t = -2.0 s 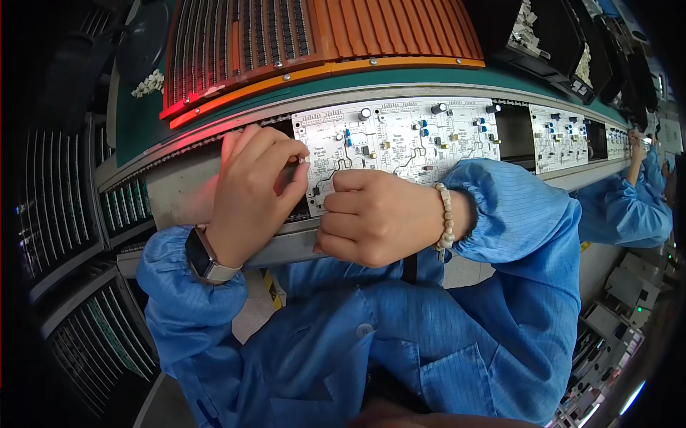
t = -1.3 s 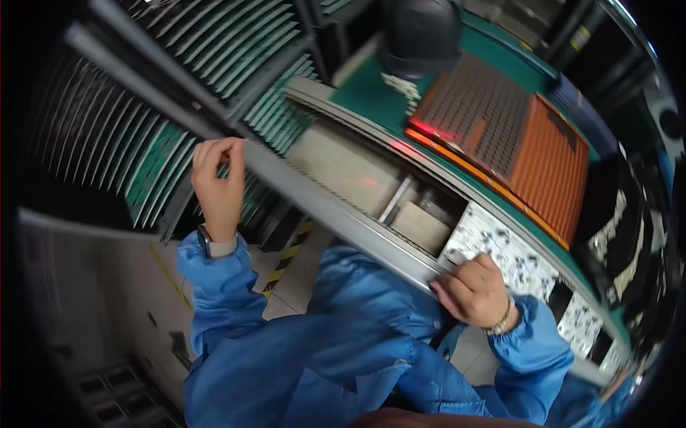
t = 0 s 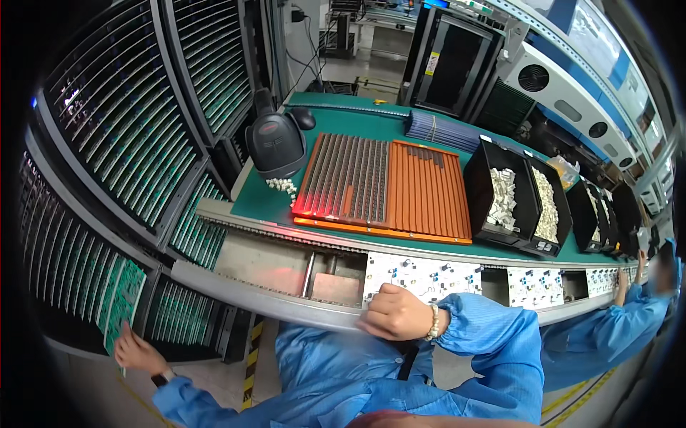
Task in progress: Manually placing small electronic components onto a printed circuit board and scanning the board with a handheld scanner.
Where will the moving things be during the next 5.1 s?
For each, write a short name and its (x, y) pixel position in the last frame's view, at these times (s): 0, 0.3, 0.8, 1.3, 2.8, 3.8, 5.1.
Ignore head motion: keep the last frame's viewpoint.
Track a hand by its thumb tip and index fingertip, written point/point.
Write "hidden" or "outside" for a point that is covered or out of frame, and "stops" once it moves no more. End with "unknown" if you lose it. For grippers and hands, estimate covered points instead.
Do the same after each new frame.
white circuit board with green underside: (120, 303) (154, 288) (275, 282) (263, 229) (277, 189) (315, 180) (275, 261)
left hand: (128, 330)/(122, 322) (132, 317)/(128, 311) (258, 270)/(258, 257) (209, 246)/(202, 229) (230, 208)/(224, 183) (263, 187)/(256, 167) (226, 252)/(222, 226)
right hand: (361, 324)/(376, 321) (373, 309)/(376, 303) (343, 296)/(334, 275) (320, 216)/(316, 208) (345, 178)/(340, 171) (390, 174)/(384, 167) (333, 292)/(348, 296)

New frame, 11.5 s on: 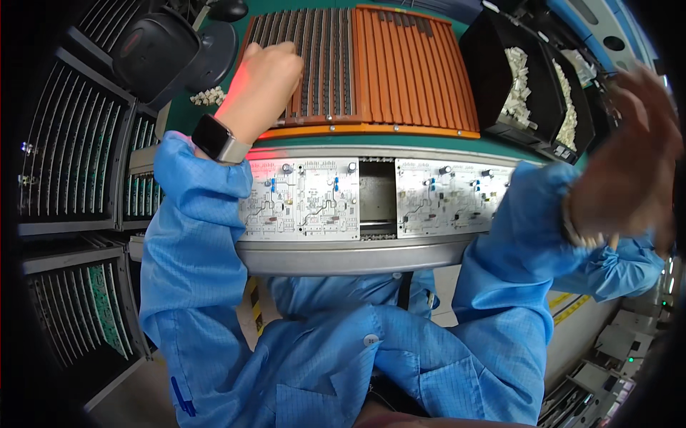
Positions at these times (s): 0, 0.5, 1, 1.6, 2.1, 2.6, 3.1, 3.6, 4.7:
small black IC chip: hidden hidden (325, 201) (331, 196) (354, 199) (358, 197) (364, 192) stops
small black square component: hidden hidden hidden hidden (388, 148) (386, 156) (376, 171) (335, 220) (318, 219)
left hand: (293, 75)/(289, 80) (320, 193)/(320, 183) (315, 209)/(318, 203) (319, 204)/(323, 193) (343, 203)/(345, 195) (344, 202)/(347, 196) (297, 110)/(311, 94) (284, 75)/(296, 59) (243, 87)/(253, 60)

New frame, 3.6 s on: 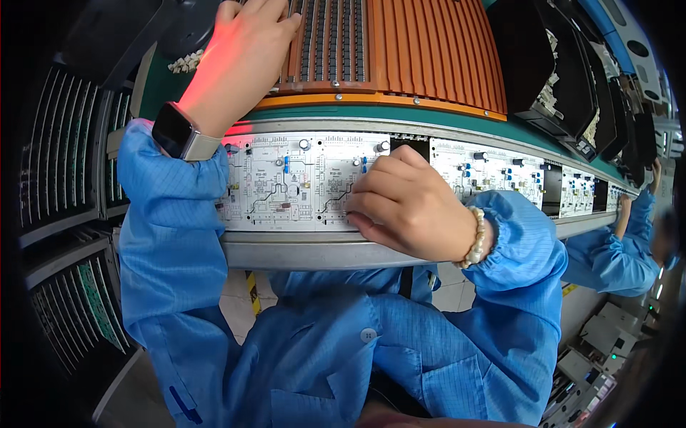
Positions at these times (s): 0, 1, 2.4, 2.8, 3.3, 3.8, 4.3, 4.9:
small black square component: (347, 214) (329, 210) (339, 206) stops
small white square connector: hidden hidden hidden hidden hidden (264, 138) (313, 169) (323, 164)
left hand: (284, 33)/(298, 14) (231, 49)/(243, 16) (186, 61)/(189, 55) (171, 72)/(169, 69) (164, 66)/(168, 48) (248, 134)/(261, 109) (301, 177)/(321, 159) (327, 172)/(332, 153)
right hand: (360, 221)/(355, 206) (342, 213)/(342, 205) (589, 72)/(587, 66) (520, 79)/(521, 69) (520, 65)/(519, 56) (517, 54)/(515, 48) (565, 62)/(556, 45) (366, 222)/(360, 206)

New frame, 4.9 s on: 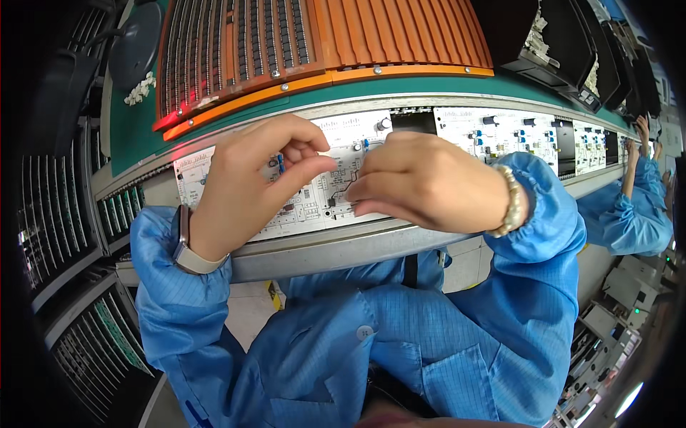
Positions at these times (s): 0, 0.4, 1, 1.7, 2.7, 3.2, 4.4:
small white square connector: (308, 161) (315, 156) (324, 171) (335, 170) stops
white oblong connector: hidden (339, 215) (344, 214) (351, 212) (379, 206) stops
left hand: (316, 167)/(317, 146) (304, 167)/(310, 151) (318, 179)/(321, 168) (269, 143)/(270, 123) (202, 89)/(203, 77) (234, 76)/(222, 73) (231, 94)/(230, 90)
right hand: (367, 215)/(357, 199) (360, 220)/(355, 205) (365, 220)/(360, 205) (371, 219)/(368, 205) (372, 221)/(374, 200) (401, 180)/(422, 145) outside

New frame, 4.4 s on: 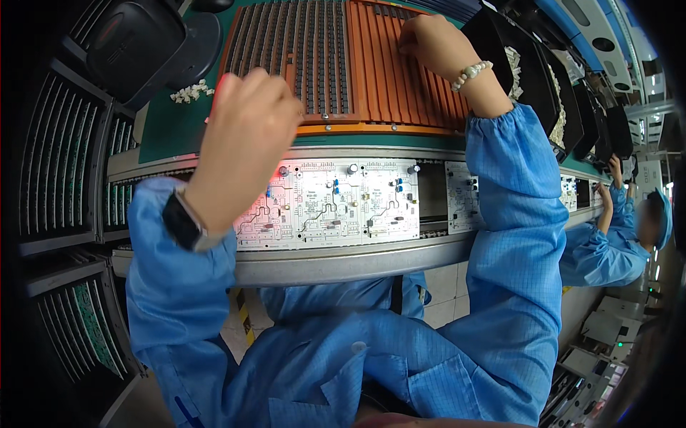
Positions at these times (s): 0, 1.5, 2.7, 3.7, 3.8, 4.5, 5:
small black IC chip: hidden (355, 199) (363, 200) hidden hidden hidden (374, 198)
small black square component: hidden (381, 192) (380, 193) (387, 183) (388, 181) (403, 164) (396, 179)
left hand: (290, 119)/(288, 116) (347, 207)/(346, 198) (353, 204)/(356, 200) (360, 202)/(369, 194) (362, 200)/(372, 193) (373, 198)/(381, 198) (346, 210)/(362, 196)
right hand: (406, 41)/(406, 39) (388, 200)/(391, 187) (389, 200)/(391, 186) (395, 189)/(395, 179) (397, 189)/(397, 178) (409, 173)/(410, 160) (407, 185)/(403, 172)

